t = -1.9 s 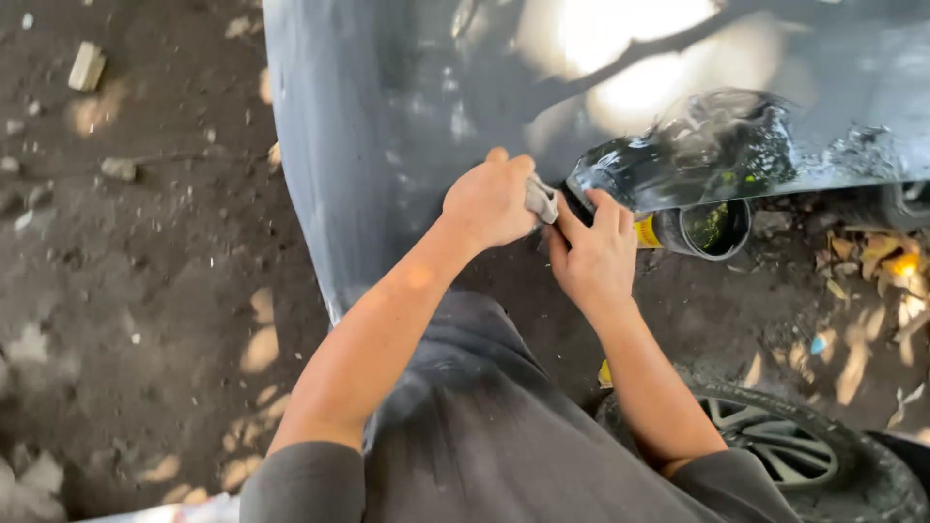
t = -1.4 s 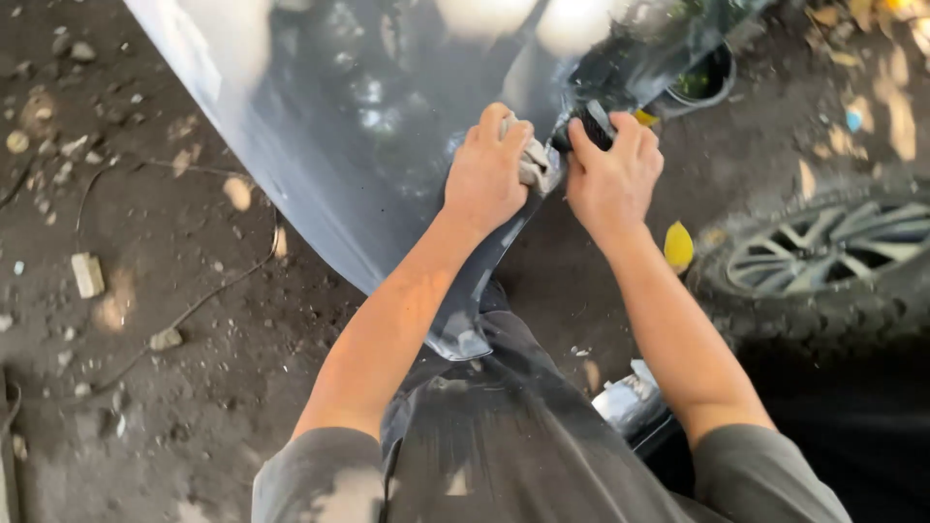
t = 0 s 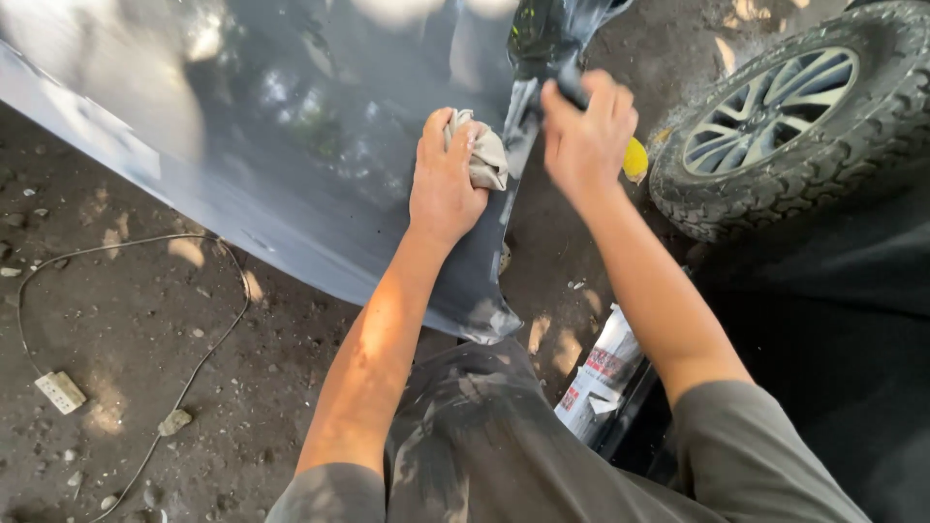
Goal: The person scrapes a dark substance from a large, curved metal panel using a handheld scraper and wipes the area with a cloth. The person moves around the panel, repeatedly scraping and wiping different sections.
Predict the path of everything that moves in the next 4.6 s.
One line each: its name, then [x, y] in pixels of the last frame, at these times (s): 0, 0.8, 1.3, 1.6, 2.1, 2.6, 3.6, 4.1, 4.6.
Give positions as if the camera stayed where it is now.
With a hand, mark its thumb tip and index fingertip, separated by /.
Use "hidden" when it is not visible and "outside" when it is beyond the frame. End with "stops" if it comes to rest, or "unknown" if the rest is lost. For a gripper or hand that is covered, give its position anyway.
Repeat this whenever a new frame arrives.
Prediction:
dark sanding block scraper: [571, 89] [542, 119] [558, 129] [551, 128] [565, 66] [540, 104] [531, 170] [511, 231] [552, 119]
right hand: [546, 131]/[541, 99] [533, 145]/[521, 116] [546, 155]/[534, 126] [537, 158]/[524, 129] [548, 119]/[536, 89] [531, 139]/[516, 112] [517, 196]/[516, 166] [507, 262]/[502, 231] [538, 159]/[535, 128]

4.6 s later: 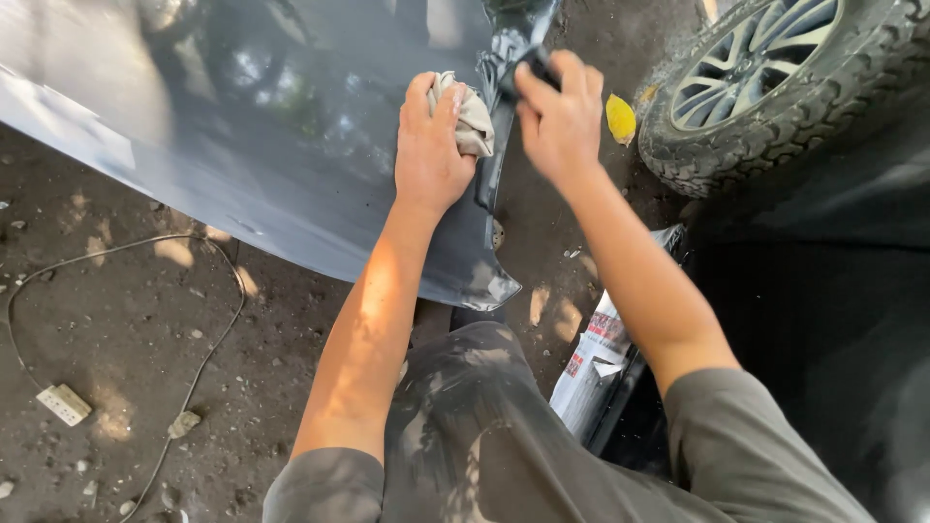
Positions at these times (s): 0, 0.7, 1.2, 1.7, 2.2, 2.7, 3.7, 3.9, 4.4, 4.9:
crumpled beige cloth: [466, 116] [466, 123] [465, 124] [468, 120] [463, 124] [444, 205] [442, 214] stops
dark sanding block scraper: [533, 71] [521, 160] [518, 151] [494, 210] [526, 126] [516, 147] [504, 231] [506, 188] [501, 218] [508, 225]
left hand: [469, 139]/[459, 85] [470, 144]/[458, 94] [468, 144]/[460, 98] [475, 142]/[463, 92] [466, 145]/[459, 99] [464, 218]/[438, 185] [459, 221]/[435, 197] stops
right hand: [522, 116]/[516, 82] [508, 195]/[502, 161] [510, 186]/[501, 155] [502, 247]/[486, 220] [524, 165]/[511, 137] [523, 177]/[503, 156] [515, 256]/[493, 245] [509, 212]/[490, 196] [514, 252]/[496, 234] [519, 247]/[500, 239]

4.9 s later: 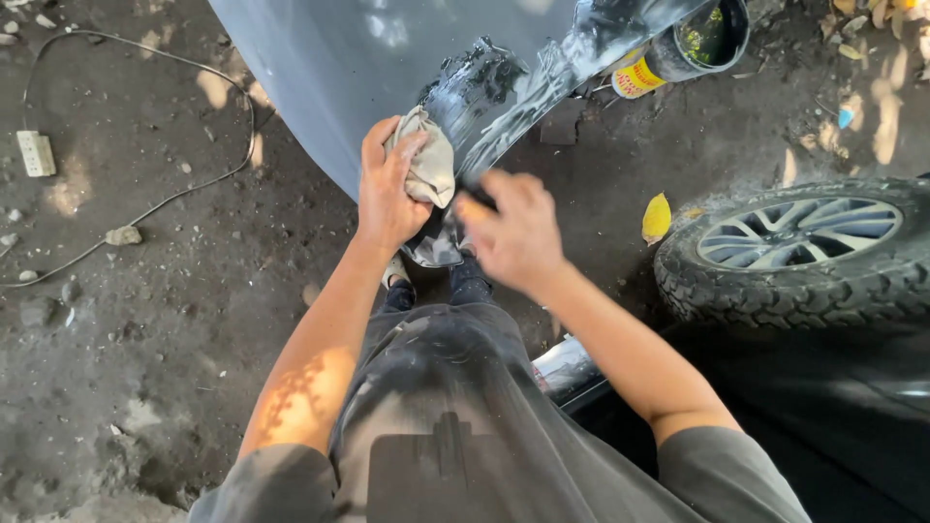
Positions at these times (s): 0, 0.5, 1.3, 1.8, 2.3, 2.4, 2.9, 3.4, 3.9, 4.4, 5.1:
crumpled beige cloth: [426, 158] [424, 161] [613, 11] [563, 49] [396, 203] [397, 209] [377, 216] [386, 252] [488, 210] [521, 159] [450, 257]
dark sanding block scraper: [474, 196] [529, 125] [670, 210] [673, 97] [538, 107] [521, 134] [456, 226] [465, 172] [537, 207] [545, 240] [447, 266]
left hand: [443, 180]/[423, 135] [442, 185]/[424, 137] [629, 60]/[623, 37] [595, 90]/[595, 70] [422, 218]/[397, 206] [424, 220]/[400, 210] [395, 224]/[377, 221] [416, 248]/[394, 244] [532, 207]/[494, 174] [564, 238]/[509, 242] [489, 243]/[461, 249]
right hand: [473, 222]/[459, 201] [513, 166]/[508, 136] [664, 217]/[677, 196] [669, 102]/[685, 68] [524, 152]/[514, 122] [509, 167]/[497, 138] [473, 242]/[445, 239] [480, 187]/[453, 151] [575, 125]/[546, 81] [537, 171]/[504, 179] [458, 252]/[433, 260]

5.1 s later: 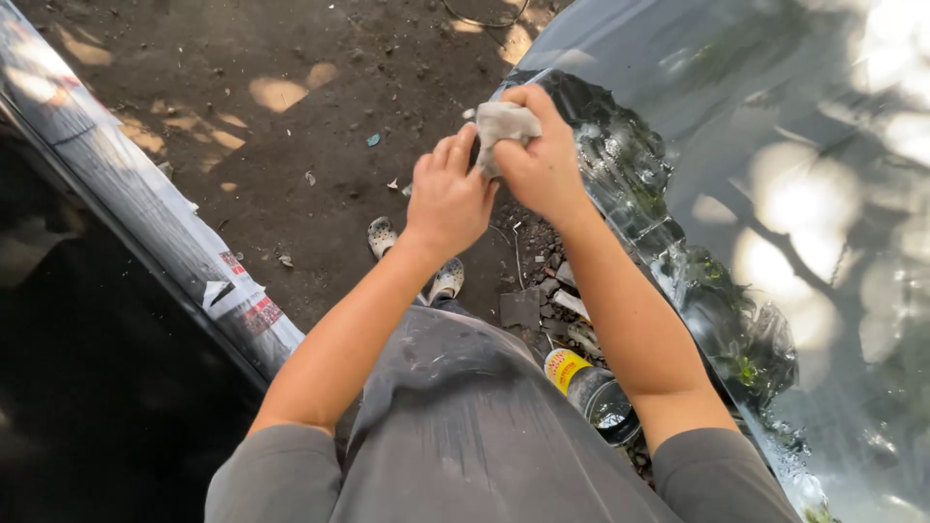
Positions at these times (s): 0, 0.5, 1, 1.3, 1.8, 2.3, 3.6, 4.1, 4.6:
crumpled beige cloth: [504, 131] [560, 125] [559, 123] [557, 125] [559, 128] [560, 126] [563, 129] [570, 120] [583, 121]
dark sanding block scraper: [468, 148] [462, 141] [458, 113] [459, 117] [451, 111] [439, 124] [481, 120] [457, 125] [491, 114]
left hand: [491, 192]/[488, 160] [479, 174]/[481, 132] [473, 142]/[472, 101] [483, 149]/[482, 111] [470, 135]/[478, 99] [463, 152]/[473, 119] [495, 158]/[513, 124] [452, 162]/[481, 147] [488, 149]/[528, 125]
right hand: [509, 139]/[501, 111] [551, 138]/[571, 106] [550, 136]/[572, 107] [548, 139]/[568, 108] [550, 141]/[569, 110] [552, 140]/[569, 110] [555, 143]/[573, 111] [563, 133]/[589, 107] [574, 131]/[603, 112]

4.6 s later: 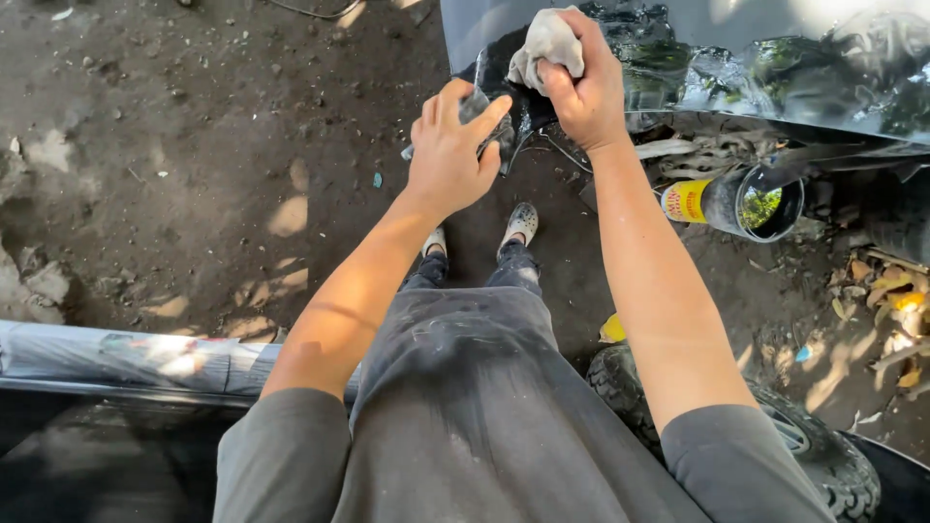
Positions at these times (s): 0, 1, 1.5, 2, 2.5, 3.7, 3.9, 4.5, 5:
crumpled beige cloth: [548, 49] [536, 57] [533, 55] [527, 63] [529, 57] [536, 38] [532, 43] [530, 45] [522, 45]
dark sanding block scraper: [468, 123] [477, 159] [446, 123] [438, 119] [461, 149] [442, 107] [451, 128] [459, 136] [446, 95]
left hand: [491, 151]/[506, 103] [505, 184]/[520, 164] [466, 143]/[462, 102] [463, 139]/[460, 100] [467, 155]/[441, 132] [460, 127]/[458, 87] [468, 151]/[469, 118] [484, 167]/[495, 135] [461, 110]/[453, 76]
right hand: [547, 66]/[559, 23] [535, 75]/[544, 28] [534, 73]/[545, 28] [511, 90]/[530, 40] [514, 86]/[532, 32] [536, 57]/[542, 13] [533, 59]/[533, 17] [528, 61]/[531, 19] [525, 62]/[522, 23]

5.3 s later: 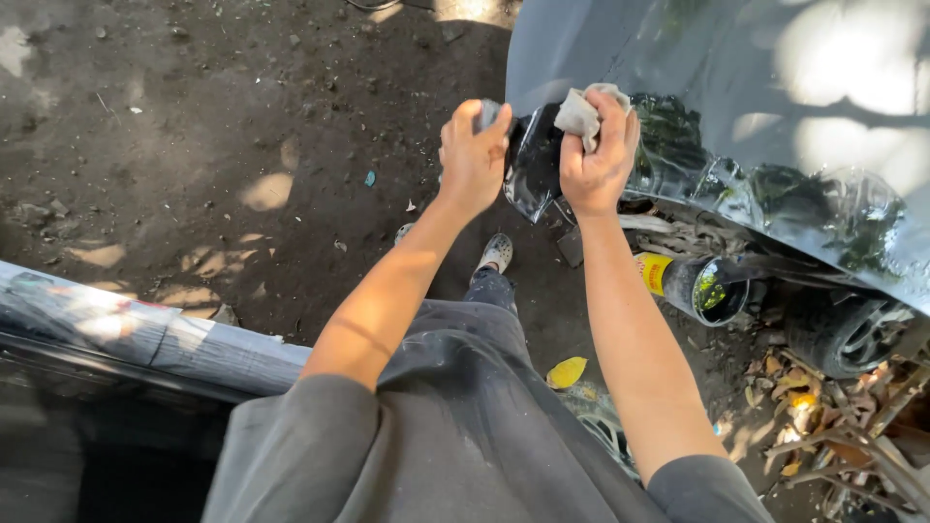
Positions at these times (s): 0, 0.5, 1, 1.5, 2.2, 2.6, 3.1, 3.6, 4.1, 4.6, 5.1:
crumpled beige cloth: [584, 115] [584, 111] [584, 114] [585, 118] [646, 133] [617, 123] [617, 123] [601, 133] [595, 123] stops
dark sanding block scraper: [490, 121] [484, 129] [482, 158] [496, 137] [469, 38] [575, 67] [487, 219] [520, 130] [517, 160] [521, 146] [514, 122]
left hand: [500, 143]/[509, 112] [496, 154]/[507, 124] [492, 181]/[503, 152] [506, 167]/[518, 132] [461, 41]/outside [546, 83]/[613, 21] [504, 116]/[576, 138] [559, 102]/[602, 143] [559, 102]/[596, 133] [563, 99]/[592, 131] [563, 94]/[590, 126]
right hand: [582, 128]/[593, 95] [579, 125]/[592, 93] [579, 128]/[593, 93] [577, 135]/[594, 100] [615, 130]/[680, 131] [520, 90]/[578, 92] [483, 185]/[494, 246] [509, 112]/[508, 151] [509, 133]/[504, 172] [508, 115]/[507, 150] [508, 105]/[503, 149]

